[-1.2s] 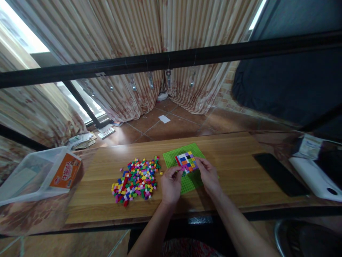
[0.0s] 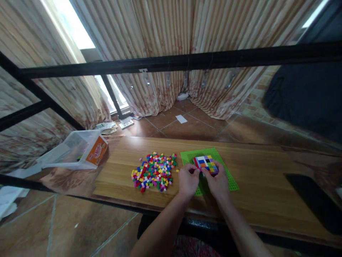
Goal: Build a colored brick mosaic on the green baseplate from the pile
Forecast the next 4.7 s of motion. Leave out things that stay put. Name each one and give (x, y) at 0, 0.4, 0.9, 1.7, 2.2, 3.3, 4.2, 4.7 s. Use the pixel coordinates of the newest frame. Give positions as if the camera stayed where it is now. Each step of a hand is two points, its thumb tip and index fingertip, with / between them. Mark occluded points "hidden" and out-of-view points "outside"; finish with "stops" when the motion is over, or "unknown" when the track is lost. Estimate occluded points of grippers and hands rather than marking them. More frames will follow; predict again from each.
magenta brick: hidden hidden hidden hidden (174, 196) (200, 169) stops
left hand: (198, 170)/(200, 172) (190, 191)/(193, 190) (155, 198)/(158, 197) (150, 194)/(150, 191) (173, 200)/(177, 197) (200, 173)/(200, 174) (196, 171)/(199, 174) (162, 196)/(164, 193)
right hand: (204, 168)/(212, 161) (205, 169)/(213, 162) (171, 190)/(169, 189) (155, 184)/(154, 183) (179, 195)/(176, 199) (206, 167)/(213, 160) (213, 173)/(214, 165) (213, 191)/(215, 180)

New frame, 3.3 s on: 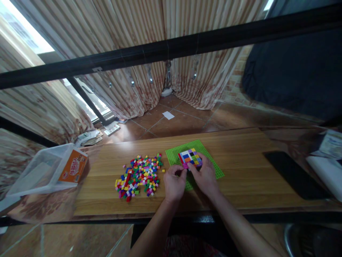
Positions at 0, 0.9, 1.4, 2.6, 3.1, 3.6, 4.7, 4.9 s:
small white brick: hidden hidden hidden (173, 185) (189, 173) (187, 172) (177, 171) hidden
left hand: (185, 170)/(186, 171) (181, 168)/(184, 171) (147, 203)/(150, 199) (145, 202)/(147, 197) stops
right hand: (190, 162)/(197, 154) (197, 167)/(198, 159) (199, 186)/(201, 174) (174, 186)/(173, 186) (189, 172)/(190, 172) (189, 172)/(189, 173) (179, 175)/(176, 172) (163, 175)/(161, 173)

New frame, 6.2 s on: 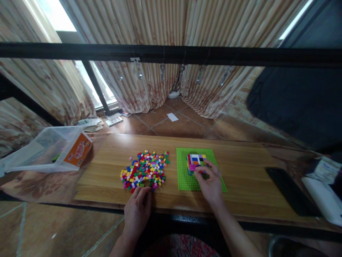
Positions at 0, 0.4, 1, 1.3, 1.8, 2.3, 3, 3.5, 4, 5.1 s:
left hand: (150, 194)/(152, 191) (151, 193)/(152, 191) (150, 194)/(152, 191) (150, 194)/(152, 191) (153, 191)/(153, 187) (150, 187)/(151, 184) (176, 193)/(180, 185) (191, 187)/(195, 174) (192, 190)/(194, 173) (164, 194)/(168, 186)
right hand: (197, 171)/(196, 171) (197, 168)/(196, 168) (196, 167)/(196, 167) (203, 173)/(198, 171) (177, 172)/(174, 171) (167, 168)/(165, 171) (193, 179)/(189, 178) (196, 173)/(193, 173) (198, 171)/(206, 162) (167, 180)/(164, 181)

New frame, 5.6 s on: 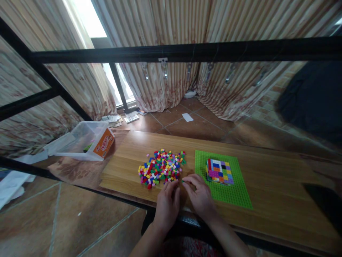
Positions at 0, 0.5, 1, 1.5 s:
left hand: (179, 190)/(182, 183) (195, 189)/(196, 190) (211, 178)/(212, 180) (216, 175)/(210, 167)
right hand: (184, 183)/(182, 183) (195, 191)/(191, 189) (235, 186)/(230, 182) (236, 164)/(231, 158)

